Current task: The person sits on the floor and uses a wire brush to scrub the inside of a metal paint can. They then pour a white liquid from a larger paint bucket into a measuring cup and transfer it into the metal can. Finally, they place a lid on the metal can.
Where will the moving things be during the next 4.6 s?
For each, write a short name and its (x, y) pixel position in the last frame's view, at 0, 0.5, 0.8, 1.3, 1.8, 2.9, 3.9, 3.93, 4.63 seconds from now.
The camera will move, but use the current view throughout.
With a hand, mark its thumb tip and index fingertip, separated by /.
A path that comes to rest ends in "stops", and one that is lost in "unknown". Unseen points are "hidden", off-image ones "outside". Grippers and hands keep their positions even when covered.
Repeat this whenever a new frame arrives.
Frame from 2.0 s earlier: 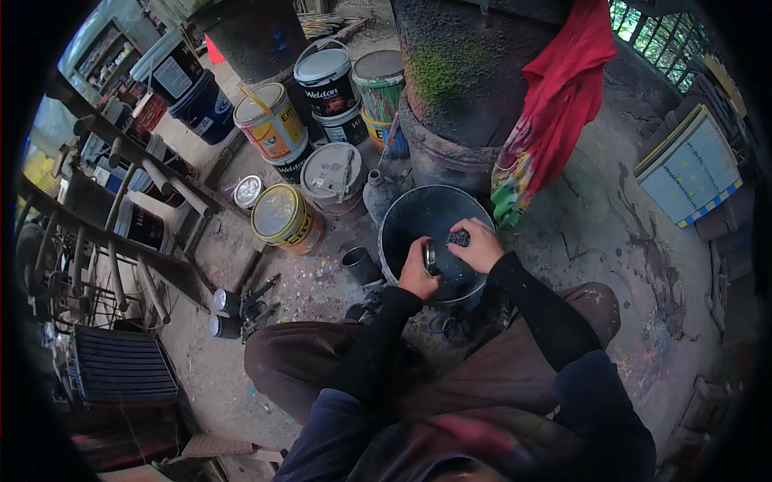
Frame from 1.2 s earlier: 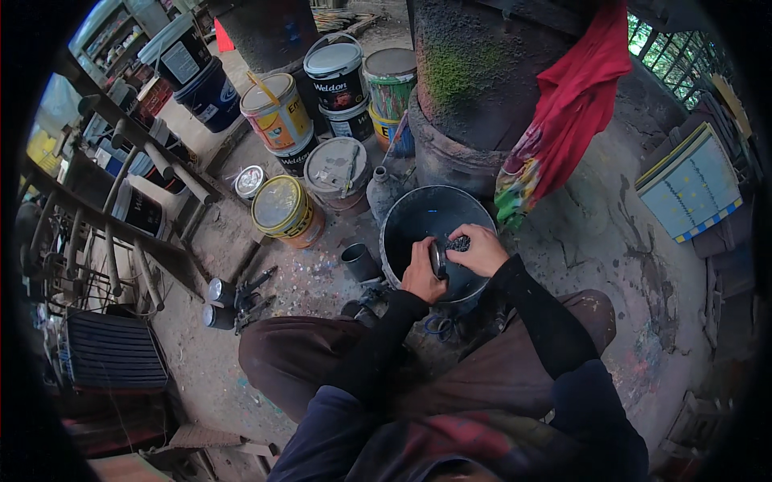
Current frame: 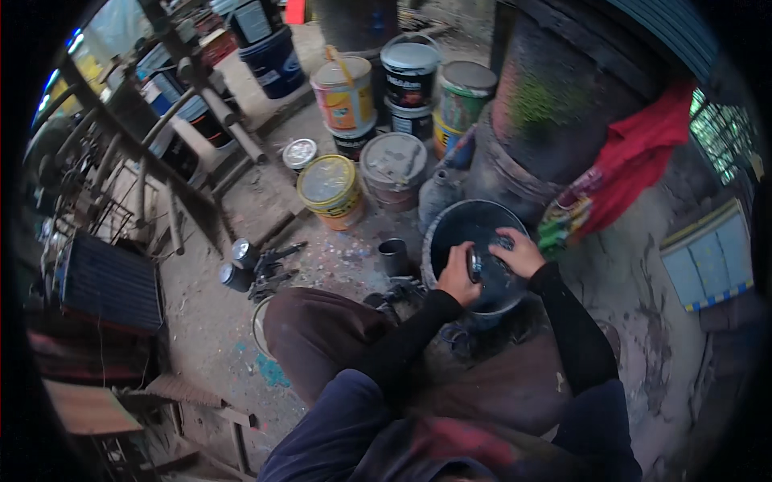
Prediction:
round metal lid: (474, 264) (475, 275) (473, 279) (472, 287) (471, 288) hidden (471, 294) stops
steel wool scrubber: (502, 242) (493, 252) (490, 261) (490, 272) (489, 277) (493, 281) (496, 278) (501, 273) (501, 271)
left hand: (476, 278)/(471, 245) (478, 289)/(479, 262) (477, 293)/(477, 258) (476, 295)/(484, 263) (474, 295)/(486, 268) (473, 299)/(484, 269) stops
right hand: (492, 249)/(497, 236) (481, 256)/(487, 249) (483, 261)/(491, 254) (483, 270)/(489, 262) (482, 275)/(488, 270) (480, 279)/(488, 278) stops

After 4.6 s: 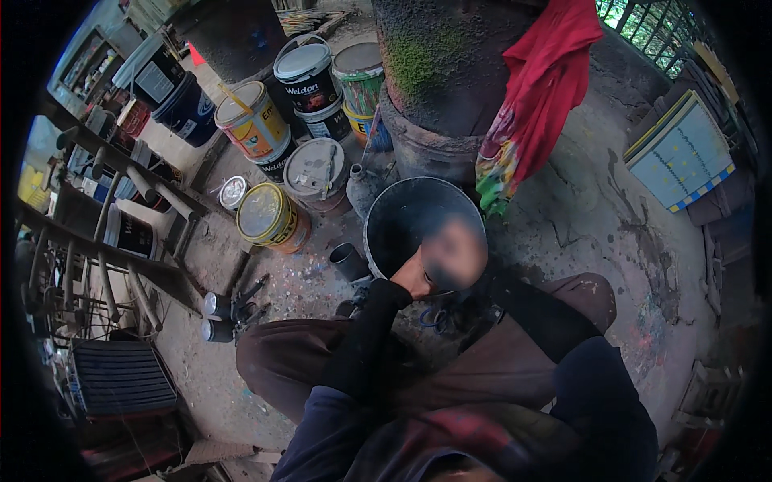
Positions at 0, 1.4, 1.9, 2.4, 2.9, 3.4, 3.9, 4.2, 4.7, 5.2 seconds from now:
steel wool scrubber: (445, 245) (434, 265) (438, 260) (440, 250) (439, 247) (436, 259) (435, 266) (439, 260) (435, 268) (437, 261)

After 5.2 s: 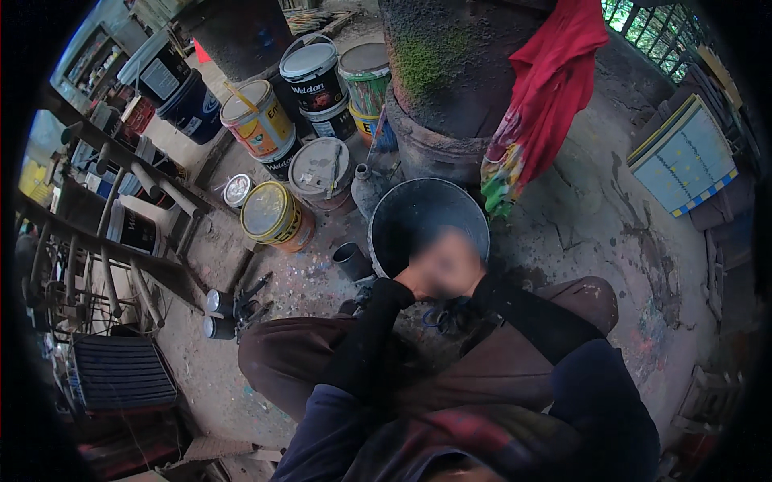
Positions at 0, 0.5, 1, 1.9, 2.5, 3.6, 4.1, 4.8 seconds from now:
round metal lid: hidden (440, 279) (437, 280) (427, 262) (419, 250) (434, 270) (439, 270) (432, 269)
steel wool scrubber: (443, 260) hidden hidden hidden hidden (440, 245) (446, 237) (440, 256)
left hand: (440, 283)/(440, 248) (440, 286)/(443, 251) (441, 287)/(440, 252) (438, 285)/(443, 251) (428, 268)/(420, 230) (442, 278)/(434, 241) (442, 278)/(437, 240) (435, 273)/(431, 238)
right hand: (436, 257)/(443, 254) (435, 259)/(441, 255) (436, 257)/(443, 252) (430, 264)/(438, 260) (452, 269)/(451, 253) (432, 246)/(438, 239) (433, 238)/(441, 234) (433, 245)/(439, 241)

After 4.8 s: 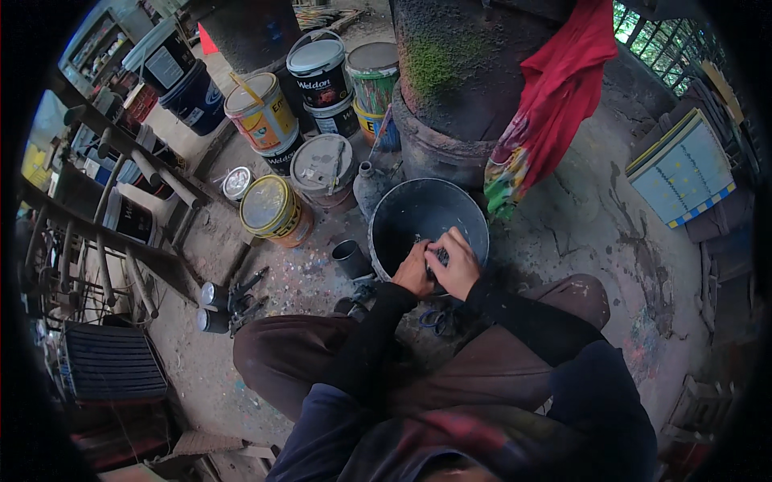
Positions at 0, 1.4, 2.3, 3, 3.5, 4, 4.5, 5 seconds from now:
steel wool scrubber: (440, 257) (450, 237) hidden (444, 250) (440, 257) (443, 254) hidden hidden

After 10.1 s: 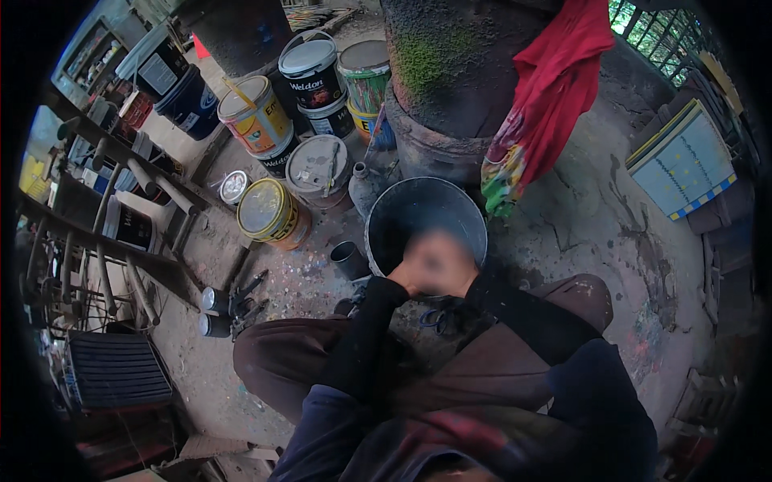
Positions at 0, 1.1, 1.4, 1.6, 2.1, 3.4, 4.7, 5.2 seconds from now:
round metal lid: hidden (431, 263) (431, 262) (425, 266) (415, 241) (402, 227) hidden (428, 245)
steel wool scrubber: hidden (446, 234) (447, 233) (436, 250) (464, 212) (448, 223) (420, 236) hidden
left hand: (437, 276)/(433, 237) (447, 287)/(432, 234) (445, 287)/(434, 235) (440, 281)/(436, 233) (386, 218)/(418, 207) (384, 223)/(403, 216) (405, 240)/(422, 234) (405, 239)/(424, 236)
right hand: (424, 253)/(431, 246) (431, 242)/(438, 235) (431, 243)/(439, 236) (426, 248)/(434, 239) (461, 192)/(454, 192) (435, 230)/(445, 220) (412, 230)/(420, 220) (426, 215)/(432, 209)

